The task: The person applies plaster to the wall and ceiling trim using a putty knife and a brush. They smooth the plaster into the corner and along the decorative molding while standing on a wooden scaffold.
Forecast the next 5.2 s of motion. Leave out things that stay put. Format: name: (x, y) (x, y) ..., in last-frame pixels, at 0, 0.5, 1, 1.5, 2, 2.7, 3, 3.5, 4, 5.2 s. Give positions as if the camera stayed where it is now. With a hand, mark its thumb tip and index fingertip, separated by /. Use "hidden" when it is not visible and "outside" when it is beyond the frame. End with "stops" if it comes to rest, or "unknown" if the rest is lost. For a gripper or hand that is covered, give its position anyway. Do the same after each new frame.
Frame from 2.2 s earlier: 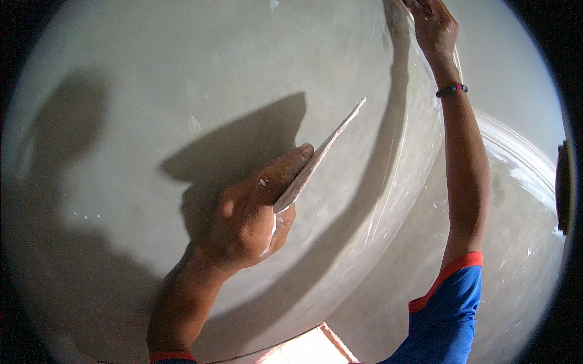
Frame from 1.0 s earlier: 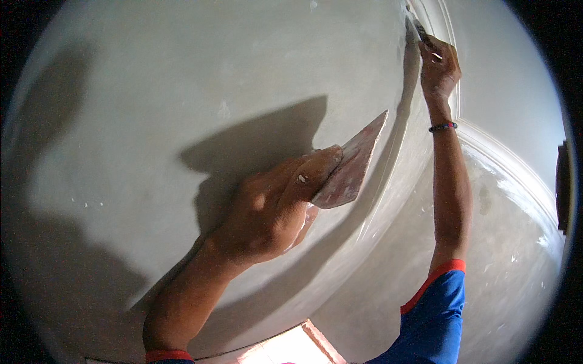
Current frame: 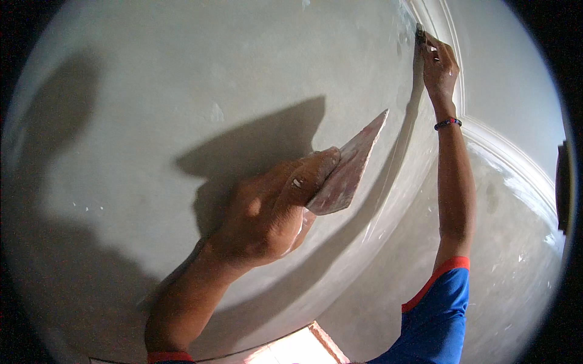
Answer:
small narrow gray putty knife: (420, 34) (411, 17) (423, 37) (433, 38) (424, 15) (435, 34) (418, 25) (421, 30) (416, 21) (425, 30)
left hand: (310, 195)/(335, 152) (317, 196)/(342, 159) (314, 194)/(336, 159) (314, 198)/(339, 155) (313, 196)/(333, 160) (316, 193)/(341, 164) (310, 199)/(337, 158) (310, 196)/(338, 154) (310, 196)/(338, 153) (307, 195)/(332, 155)
right hand: (424, 45)/(425, 35) (418, 29)/(419, 16) (424, 46)/(426, 36) (431, 44)/(434, 32) (428, 25)/(428, 14) (436, 39)/(438, 29) (422, 38)/(427, 30) (422, 39)/(428, 35) (419, 32)/(424, 28) (424, 40)/(431, 37)

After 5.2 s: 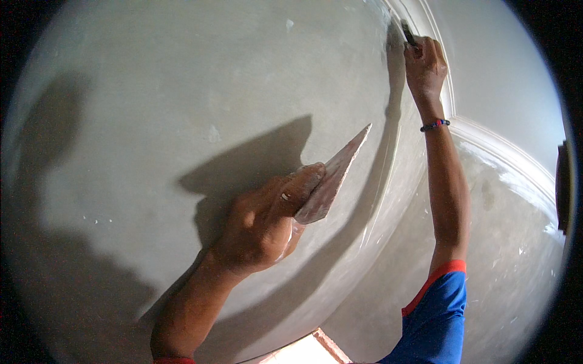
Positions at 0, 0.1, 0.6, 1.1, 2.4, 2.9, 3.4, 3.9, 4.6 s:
wide reddish putty scraper: (332, 179) (329, 180) (337, 181) (337, 181) (346, 183) (337, 183) (310, 187) (331, 181) (326, 178)
small narrow gray putty knife: (408, 35) (400, 24) (412, 50) (399, 29) (404, 21) (396, 25) (395, 14) (424, 45) (424, 35)
left hand: (296, 207)/(317, 168) (296, 207)/(315, 169) (301, 209)/(322, 168) (301, 207)/(322, 170) (302, 211)/(324, 174) (297, 207)/(321, 176) (284, 217)/(298, 181) (297, 211)/(317, 171) (292, 207)/(312, 170)
right hand: (408, 44)/(414, 41) (400, 34)/(406, 29) (411, 56)/(417, 52) (401, 38)/(407, 32) (407, 30)/(412, 26) (401, 34)/(408, 34) (403, 24)/(407, 19) (425, 49)/(429, 46) (427, 40)/(429, 31)

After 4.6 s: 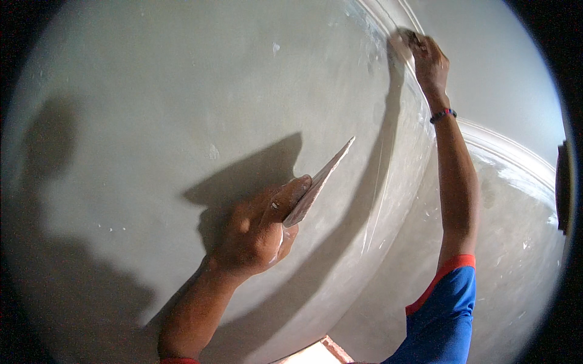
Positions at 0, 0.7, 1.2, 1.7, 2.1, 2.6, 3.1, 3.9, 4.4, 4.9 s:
wide reddish putty scraper: (316, 186) (282, 183) (286, 182) (289, 183) (287, 183) (285, 180) (286, 181) (279, 181) (285, 181) (287, 183)
small narrow gray putty knife: (411, 38) (388, 17) (389, 19) (389, 14) (395, 31) (405, 33) (414, 34) (411, 17) (408, 12) (419, 28)
left hand: (287, 214)/(302, 179) (266, 211)/(270, 186) (271, 207)/(274, 186) (273, 210)/(278, 186) (274, 206)/(278, 187) (270, 206)/(272, 187) (274, 206)/(277, 187) (265, 208)/(267, 188) (270, 207)/(272, 189) (273, 206)/(275, 189)
right hand: (414, 43)/(416, 34) (394, 24)/(396, 13) (394, 30)/(398, 23) (395, 17)/(396, 11) (403, 39)/(404, 32) (397, 14)/(394, 9) (416, 42)/(419, 34) (415, 26)/(419, 19) (413, 13)/(411, 4) (421, 34)/(421, 25)

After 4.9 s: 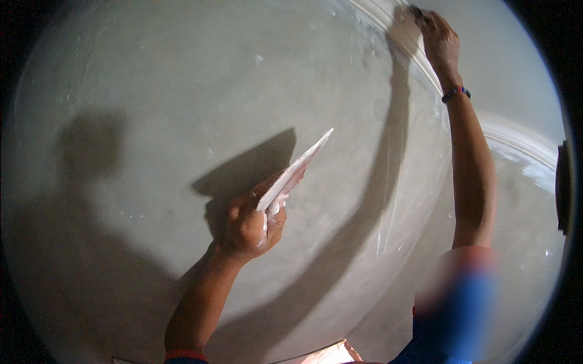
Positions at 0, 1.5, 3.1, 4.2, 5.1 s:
wide reddish putty scraper: (291, 176) (299, 177) (337, 324) (334, 348) outside
small narrow gray putty knife: (416, 14) (418, 30) (367, 334) (368, 329) outside
left hand: (279, 198)/(279, 181) (281, 200)/(282, 176) (325, 330)/(326, 322) (321, 346)/(325, 340) outside
right hand: (419, 19)/(417, 10) (420, 37)/(423, 31) (380, 339)/(371, 328) (372, 337)/(370, 330) outside

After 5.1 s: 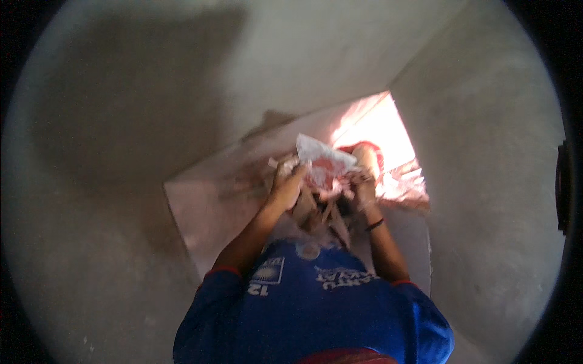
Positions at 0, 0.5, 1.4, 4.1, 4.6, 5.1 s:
wide reddish putty scraper: (322, 164) (252, 146) (288, 28) hidden hidden (333, 24)
yellow paintbrush: hidden hidden (343, 275) (319, 279) (317, 279) (318, 290)
left hand: (305, 165)/(309, 160) (240, 148)/(238, 146) (285, 29)/(277, 20) unknown
right hand: (354, 179)/(351, 176) (370, 226)/(370, 222) (325, 281)/(326, 279) (319, 282)/(317, 284) (314, 281)/(313, 284) (311, 293)/(310, 295)

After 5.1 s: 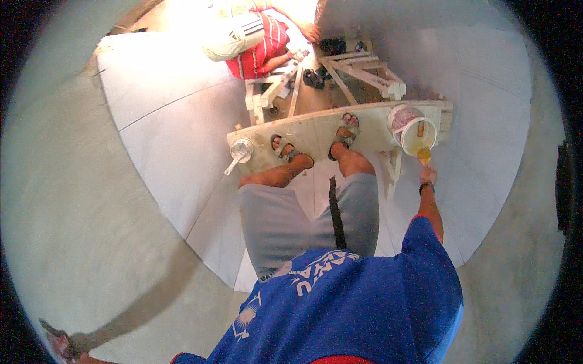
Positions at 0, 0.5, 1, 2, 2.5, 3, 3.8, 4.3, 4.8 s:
wide reddish putty scraper: (53, 331) (66, 350) hidden hidden hidden hidden hidden hidden hidden
yellow paintbrush: (424, 158) (384, 115) hidden hidden hidden hidden hidden hidden hidden
right hand: (423, 169)/(425, 170) (405, 148)/(394, 140) unknown

